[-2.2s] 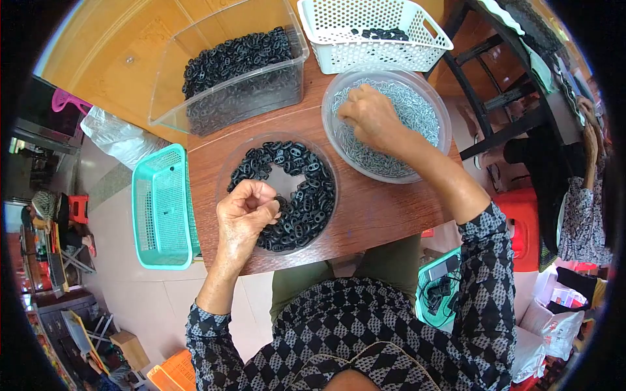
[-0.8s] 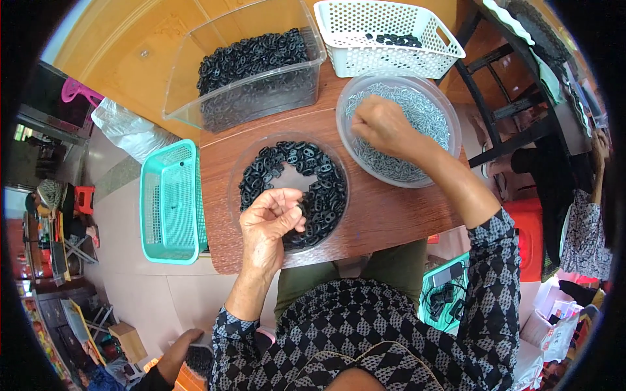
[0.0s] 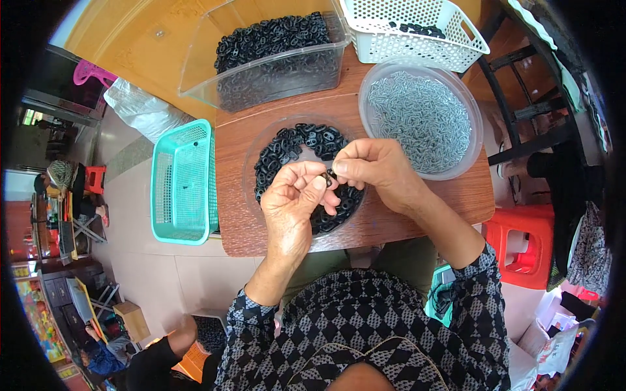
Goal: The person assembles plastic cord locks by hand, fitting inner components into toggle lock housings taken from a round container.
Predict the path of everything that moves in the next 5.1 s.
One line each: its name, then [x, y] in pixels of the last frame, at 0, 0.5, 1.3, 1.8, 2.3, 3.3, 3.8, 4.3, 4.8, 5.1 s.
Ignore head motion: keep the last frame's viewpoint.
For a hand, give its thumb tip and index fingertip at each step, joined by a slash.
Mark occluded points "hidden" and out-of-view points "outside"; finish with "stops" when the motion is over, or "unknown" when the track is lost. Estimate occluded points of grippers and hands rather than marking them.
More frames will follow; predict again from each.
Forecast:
black plastic cord lock insert: [328, 179] [323, 182] [322, 180] [318, 186] [315, 184] [275, 177] [281, 185] stops
small metal spring: [329, 162] [329, 180] [327, 178] [323, 184] [307, 181] [278, 175] [285, 182] stops
left hand: [319, 177]/[320, 169] [322, 186]/[322, 172] [321, 187]/[320, 174] [318, 191]/[316, 182] [315, 189]/[311, 178] [273, 181]/[270, 169] [281, 188]/[277, 176] stops
right hand: [340, 168]/[339, 172] [336, 179]/[336, 178] [333, 181]/[333, 172] [327, 187]/[326, 180] [325, 188]/[322, 179] [311, 175]/[311, 169] [314, 190]/[310, 181] [312, 181]/[315, 170] [311, 164]/[314, 158] [319, 180]/[316, 169]

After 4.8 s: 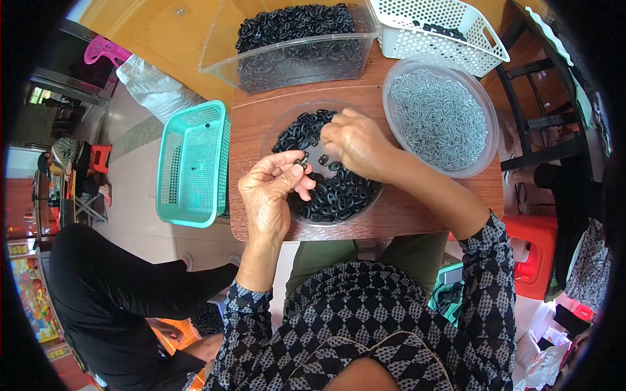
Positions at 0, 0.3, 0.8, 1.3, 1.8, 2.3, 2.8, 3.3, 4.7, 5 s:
black plastic cord lock insert: [300, 163] [300, 163] [310, 163] [318, 159] [319, 160] [327, 164] [326, 162] [323, 159] [323, 163] [323, 166]
black plastic cord lock housing: hidden hidden [329, 163] [331, 156] [336, 154] [335, 142] [328, 148] [327, 148] [326, 156] [325, 159]
left hand: [299, 166]/[299, 155] [298, 166]/[297, 155] [307, 165]/[307, 154] [313, 163]/[312, 152] [311, 162]/[313, 153] [324, 168]/[320, 160] [321, 167]/[315, 159] [318, 164]/[313, 158] [316, 166]/[314, 143] [318, 173]/[311, 152]
right hand: [328, 150]/[331, 144] [334, 168]/[331, 157] [333, 170]/[338, 160] [338, 167]/[339, 152] [340, 161]/[337, 147] [345, 142]/[342, 139] [338, 148]/[335, 144] [336, 147]/[333, 143] [334, 178]/[331, 150] [334, 181]/[328, 152]

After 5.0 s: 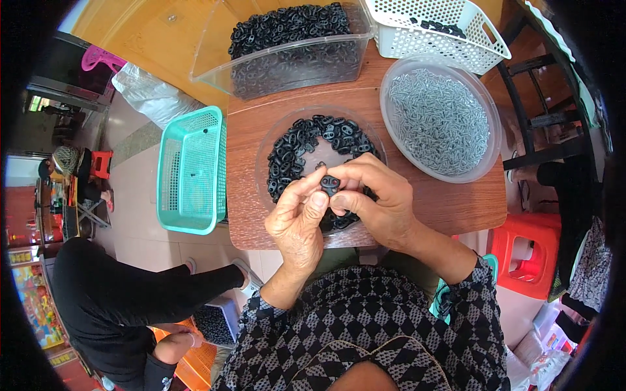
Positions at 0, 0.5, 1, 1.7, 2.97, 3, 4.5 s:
black plastic cord lock insert: [328, 190] [328, 197] [310, 208] hidden hidden hidden hidden
black plastic cord lock housing: [330, 183] [329, 193] [312, 206] hidden hidden hidden hidden
black plastic cord lock insert: hidden hidden hidden hidden [329, 179] [329, 179] [302, 211]
left hand: [323, 198]/[316, 176] [328, 207]/[317, 190] [294, 220]/[292, 202] [318, 172]/[314, 164] [325, 183]/[317, 168] [324, 183]/[316, 169] [294, 207]/[295, 202]
right hand: [338, 202]/[333, 177] [336, 203]/[334, 184] [323, 215]/[321, 202] [432, 32]/[433, 19] [335, 175]/[335, 175] [335, 176]/[335, 174] [349, 133]/[352, 131]

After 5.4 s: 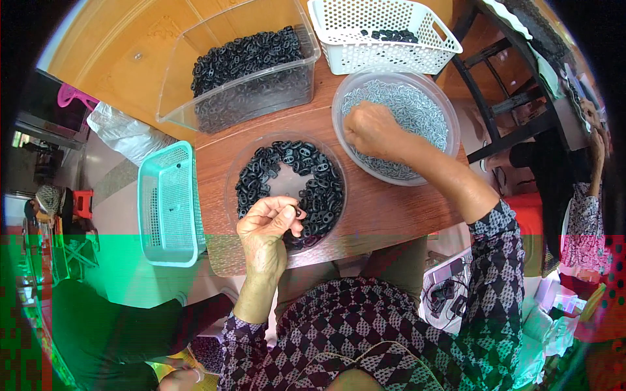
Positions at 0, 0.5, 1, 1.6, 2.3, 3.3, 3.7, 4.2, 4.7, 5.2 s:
black plastic cord lock insert: [298, 212] [302, 206] [307, 202] [313, 198] hidden [318, 177] [325, 182] [325, 184] [327, 184] [322, 181]
right hand: [354, 133]/[358, 133] [359, 132]/[359, 128] [368, 124]/[371, 120] [377, 119]/[379, 117] [342, 187]/[342, 193] [339, 172]/[337, 173] [339, 178]/[337, 177] [338, 181]/[338, 169] [337, 184]/[339, 173] [333, 182]/[332, 172]

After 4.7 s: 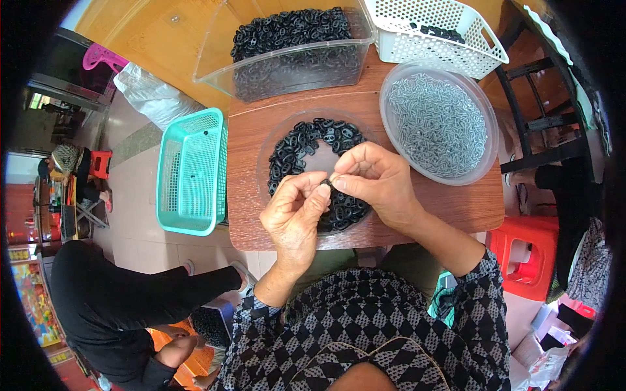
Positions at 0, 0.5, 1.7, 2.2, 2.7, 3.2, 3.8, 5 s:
black plastic cord lock insert: [327, 183] [322, 180] [295, 161] [301, 165] [304, 165] [313, 173] [321, 179] [323, 175]
left hand: [325, 191]/[319, 178] [321, 186]/[315, 174] [292, 164]/[289, 153] [297, 166]/[295, 155] [300, 167]/[297, 155] [307, 173]/[304, 161] [315, 181]/[312, 169] [315, 176]/[312, 169]
right hand: [337, 183]/[339, 172] [333, 181]/[332, 171] [335, 173]/[336, 165] [338, 178]/[337, 168] [341, 177]/[335, 167] [334, 169]/[323, 162] [336, 171]/[331, 166] [332, 162]/[329, 158]

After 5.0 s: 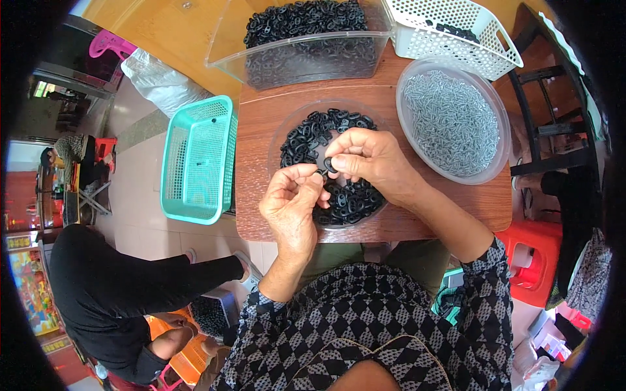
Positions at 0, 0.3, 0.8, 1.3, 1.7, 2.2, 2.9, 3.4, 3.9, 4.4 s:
black plastic cord lock insert: [323, 175] [323, 176] [327, 174] [329, 173] [329, 176] [330, 181] [328, 184] [326, 187] [326, 191] [324, 199]
black plastic cord lock housing: [331, 164] [327, 170] [330, 168] [332, 169] [331, 172] [331, 175] [329, 180] [327, 182] [326, 188] [324, 196]
left hand: [315, 176]/[312, 169] [317, 178]/[313, 171] [320, 175]/[317, 169] [317, 177]/[311, 170] [318, 176]/[315, 166] [323, 181]/[319, 162] [323, 189]/[319, 169] [318, 189]/[314, 169] [323, 196]/[316, 174] [321, 206]/[311, 187]
right hand: [332, 162]/[329, 158] [333, 167]/[331, 164] [336, 172]/[335, 171] [333, 188]/[338, 166] [335, 189]/[340, 169] [335, 195]/[336, 172] [335, 198]/[335, 177] [334, 199]/[334, 178] [332, 205]/[338, 189] [330, 208]/[332, 189]

